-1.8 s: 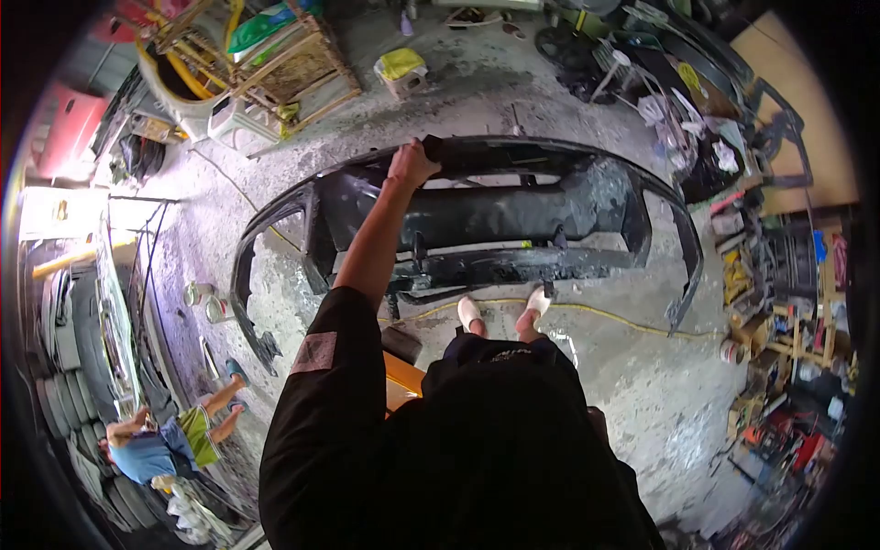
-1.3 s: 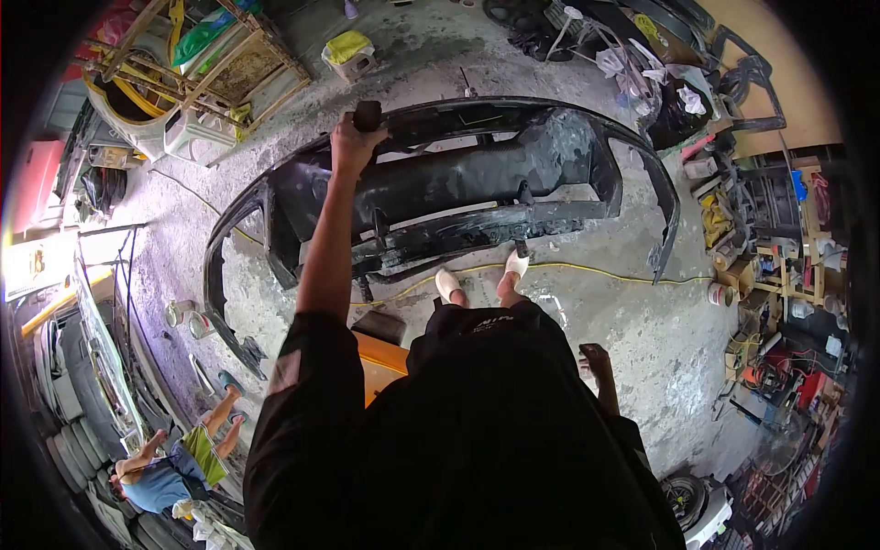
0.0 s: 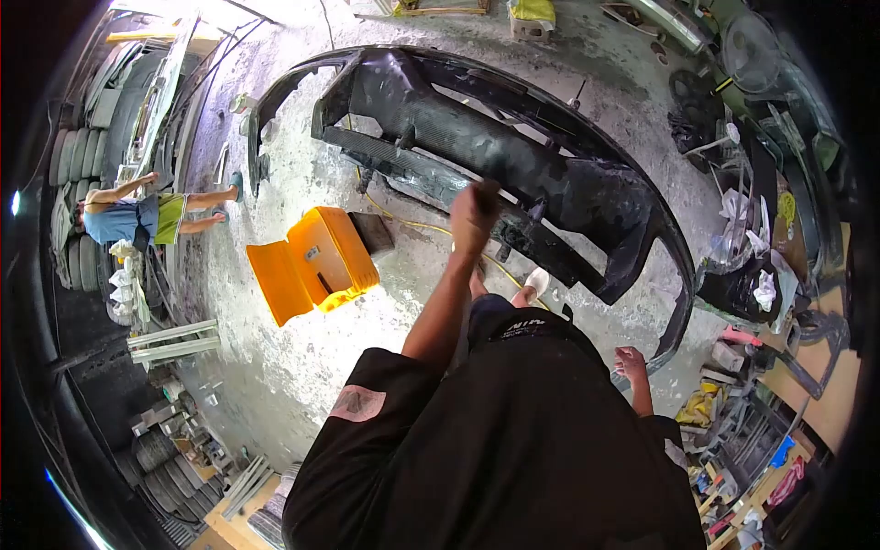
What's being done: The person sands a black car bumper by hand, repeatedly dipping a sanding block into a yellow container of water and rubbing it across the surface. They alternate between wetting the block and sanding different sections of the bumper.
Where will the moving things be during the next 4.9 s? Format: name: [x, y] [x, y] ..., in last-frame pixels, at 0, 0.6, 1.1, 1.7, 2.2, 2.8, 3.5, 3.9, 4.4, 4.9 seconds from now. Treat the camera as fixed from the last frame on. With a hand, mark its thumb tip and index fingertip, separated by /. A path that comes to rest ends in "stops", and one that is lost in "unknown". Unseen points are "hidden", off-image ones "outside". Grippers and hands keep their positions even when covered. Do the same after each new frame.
black sanding block with sandpaper: [487, 194] [479, 187] [481, 71] [457, 110] [351, 307] [322, 265] [323, 253] [357, 235] [408, 234] [383, 235]
left hand: [496, 203]/[487, 186] [488, 201]/[477, 183] [490, 87]/[469, 66] [474, 99]/[461, 99] [336, 291]/[348, 290] [318, 259]/[319, 265] [319, 248]/[324, 246] [353, 226]/[357, 220] [381, 226]/[403, 222] [369, 224]/[380, 215]
right hand: [615, 347]/[616, 349] [609, 348]/[609, 351] [596, 345]/[596, 347] [577, 361]/[581, 370] [560, 315]/[565, 318] [445, 303]/[455, 304] [410, 282]/[416, 282] [371, 221]/[372, 222] [410, 217]/[417, 217] [399, 208]/[402, 186]

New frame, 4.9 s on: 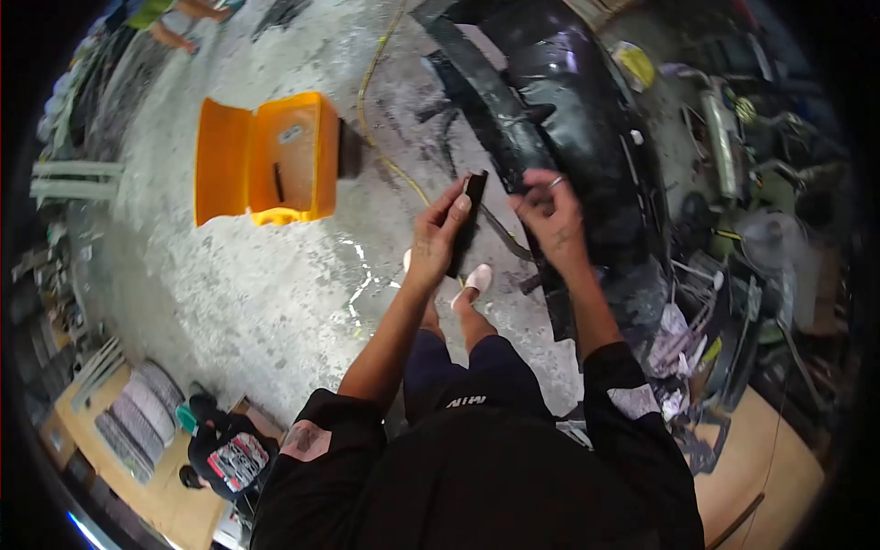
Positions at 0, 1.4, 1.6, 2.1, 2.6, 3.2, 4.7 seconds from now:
black sanding block with sandpaper: [469, 220] [557, 138] [586, 251] [589, 225] [578, 177] [593, 243] [567, 179]
left hand: [466, 197]/[471, 187] [562, 153]/[565, 124] [582, 253]/[591, 226] [591, 230]/[599, 202] [585, 179]/[587, 152] [587, 242]/[601, 216] [567, 181]/[577, 158]
right hand: [513, 202]/[529, 177] [613, 157]/[627, 150] [614, 153]/[627, 146] [613, 157]/[628, 148] [613, 152]/[629, 144] [615, 155]/[623, 149] [620, 157]/[628, 141]

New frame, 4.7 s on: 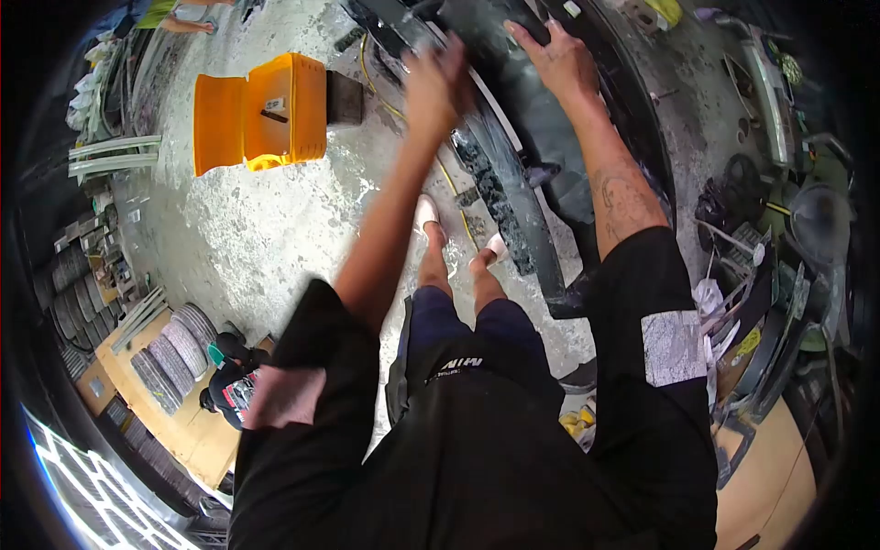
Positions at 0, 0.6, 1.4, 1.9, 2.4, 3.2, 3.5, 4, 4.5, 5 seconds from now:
black sanding block with sandpaper: [454, 71] [472, 103] [438, 21] [428, 48] [454, 78] [410, 5] [436, 43] [413, 7] [434, 39] [488, 122]
left hand: [458, 75]/[459, 46] [476, 115]/[487, 77] [443, 14]/[443, 4] [424, 1]/outside [467, 79]/[453, 53] [425, 2]/outside [461, 41]/[424, 15] outside [446, 36]/[422, 12] [500, 127]/[473, 90]
right hand: [508, 30]/[549, 21] [507, 25]/[552, 25] [508, 33]/[543, 20] [497, 18]/[550, 17] [492, 16]/[536, 12] [497, 19]/[544, 20] [519, 24]/[535, 19] [509, 18]/[545, 14] [501, 10]/[543, 25] [499, 10]/[542, 20]

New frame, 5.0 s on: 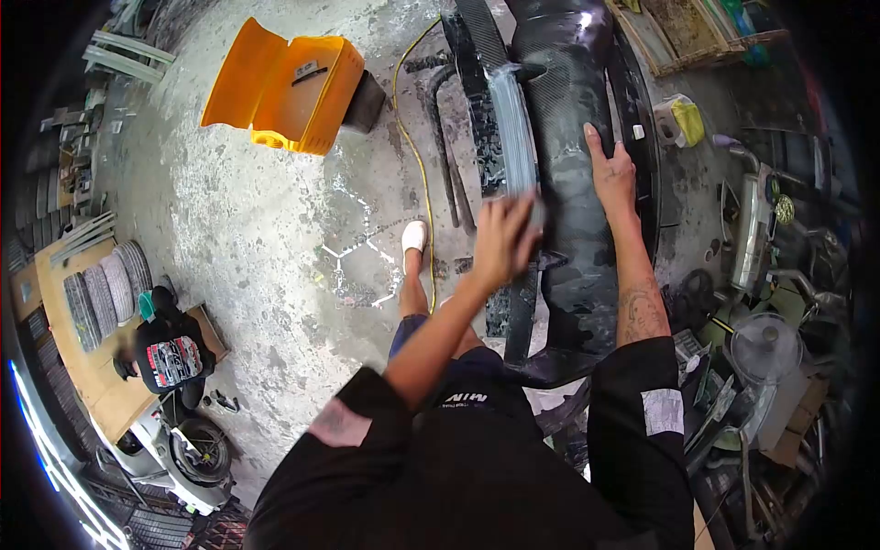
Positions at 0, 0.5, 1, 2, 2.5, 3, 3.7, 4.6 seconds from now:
black sanding block with sandpaper: [529, 223] [533, 244] [530, 159] [514, 102] [400, 25] [311, 108] [433, 58] [535, 191]
left hand: [535, 230]/[531, 191] [533, 253]/[531, 217] [539, 171]/[530, 132] [529, 110]/[516, 78] [408, 35]/[384, 17] [322, 103]/[318, 102] [443, 76]/[437, 36] [542, 199]/[550, 159]
right hand: [587, 128]/[607, 144] [589, 129]/[607, 150] [587, 129]/[606, 147] [588, 134]/[609, 149] [588, 124]/[607, 139] [631, 161]/[645, 182] [588, 127]/[605, 149] [586, 128]/[607, 145]

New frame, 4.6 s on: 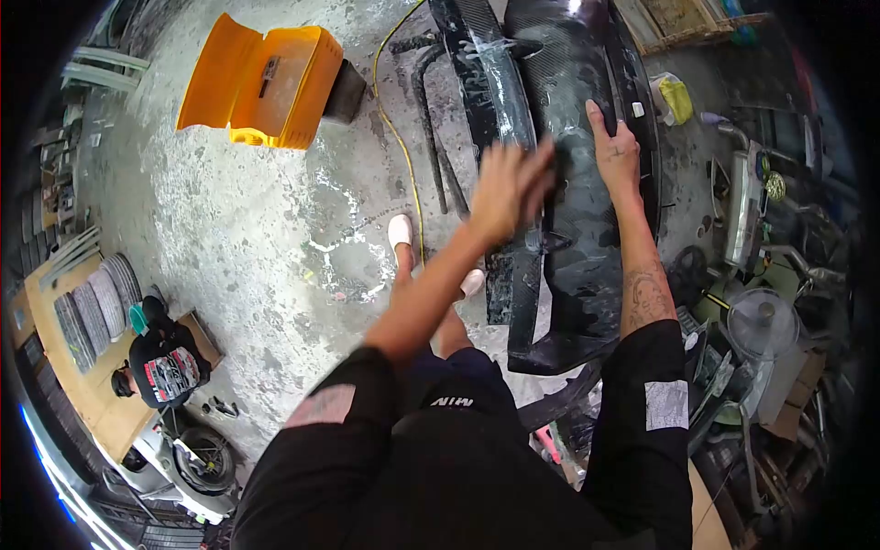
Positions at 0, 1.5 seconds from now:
black sanding block with sandpaper: [536, 173] [507, 135]
left hand: [544, 181]/[552, 139] [516, 131]/[500, 101]

